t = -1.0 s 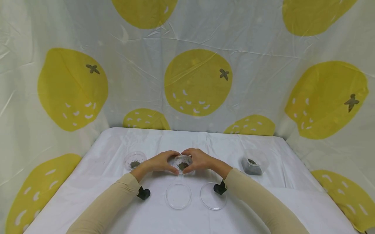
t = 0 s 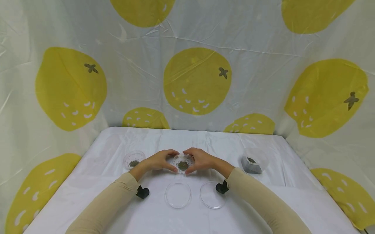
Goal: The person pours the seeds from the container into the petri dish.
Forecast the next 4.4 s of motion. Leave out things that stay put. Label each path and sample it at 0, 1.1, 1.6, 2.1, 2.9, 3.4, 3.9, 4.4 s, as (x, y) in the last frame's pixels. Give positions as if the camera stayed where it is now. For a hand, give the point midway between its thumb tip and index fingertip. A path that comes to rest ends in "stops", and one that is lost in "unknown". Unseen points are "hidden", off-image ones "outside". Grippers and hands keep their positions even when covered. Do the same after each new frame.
left hand: (182, 163) (180, 159) (175, 155) (172, 160) (171, 185) (171, 192) (174, 194) (175, 195)
right hand: (187, 163) (189, 160) (197, 153) (212, 148) (236, 145) (261, 147) (274, 155) (267, 163)

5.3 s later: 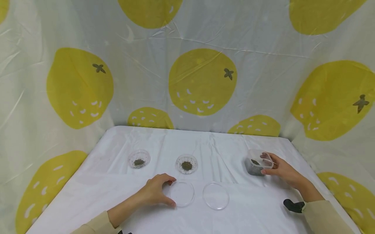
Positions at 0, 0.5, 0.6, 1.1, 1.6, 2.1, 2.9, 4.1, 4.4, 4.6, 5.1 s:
clear square plastic seed container: (258, 162) (258, 163) (258, 162) (259, 159) (251, 155) (237, 153) (221, 156) (200, 169) (197, 171) (196, 172) (195, 174)
right hand: (267, 162) (267, 163) (266, 163) (266, 157) (256, 155) (244, 154) (228, 157) (207, 170) (204, 173) stops

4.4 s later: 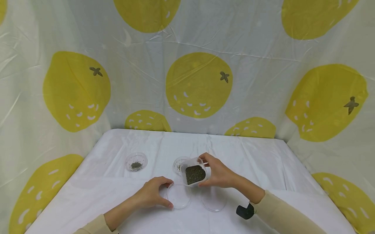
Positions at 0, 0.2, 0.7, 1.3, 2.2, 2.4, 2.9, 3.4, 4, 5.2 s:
clear square plastic seed container: (194, 172) (193, 173) (191, 175) (189, 176) (187, 178) (186, 179) (185, 180) (185, 181) (184, 182) (183, 183)
right hand: (201, 174) (200, 175) (199, 175) (198, 176) (196, 178) (195, 178) (194, 178) (192, 180) (192, 181) (189, 183)

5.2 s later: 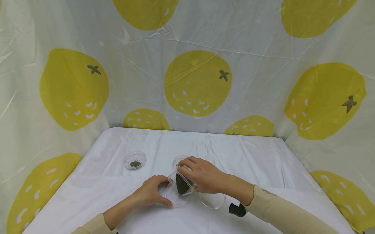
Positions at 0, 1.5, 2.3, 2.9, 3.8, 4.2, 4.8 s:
clear square plastic seed container: (182, 182) (183, 181) (183, 178) (185, 172) (192, 165) (203, 161) (235, 156)
right hand: (189, 181) (190, 181) (191, 177) (192, 173) (198, 166) (209, 162) (242, 157)

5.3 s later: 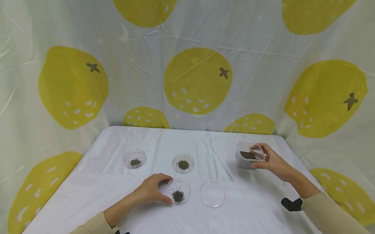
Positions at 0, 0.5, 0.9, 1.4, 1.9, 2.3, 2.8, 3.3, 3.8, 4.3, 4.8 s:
clear square plastic seed container: (250, 156) (253, 160) stops
right hand: (258, 157) (261, 160) (261, 163) (261, 163) (265, 153) (263, 149) (251, 145) (233, 156) (223, 174) (219, 190) (215, 195)

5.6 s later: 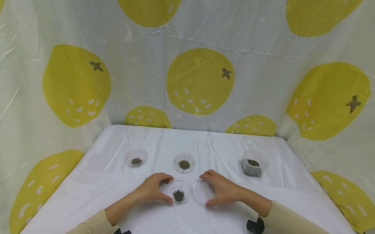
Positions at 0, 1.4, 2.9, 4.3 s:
clear round petri dish lid: (203, 192) (198, 182) (181, 186) (178, 190)
right hand: (206, 192) (200, 180) (184, 186) (180, 192)

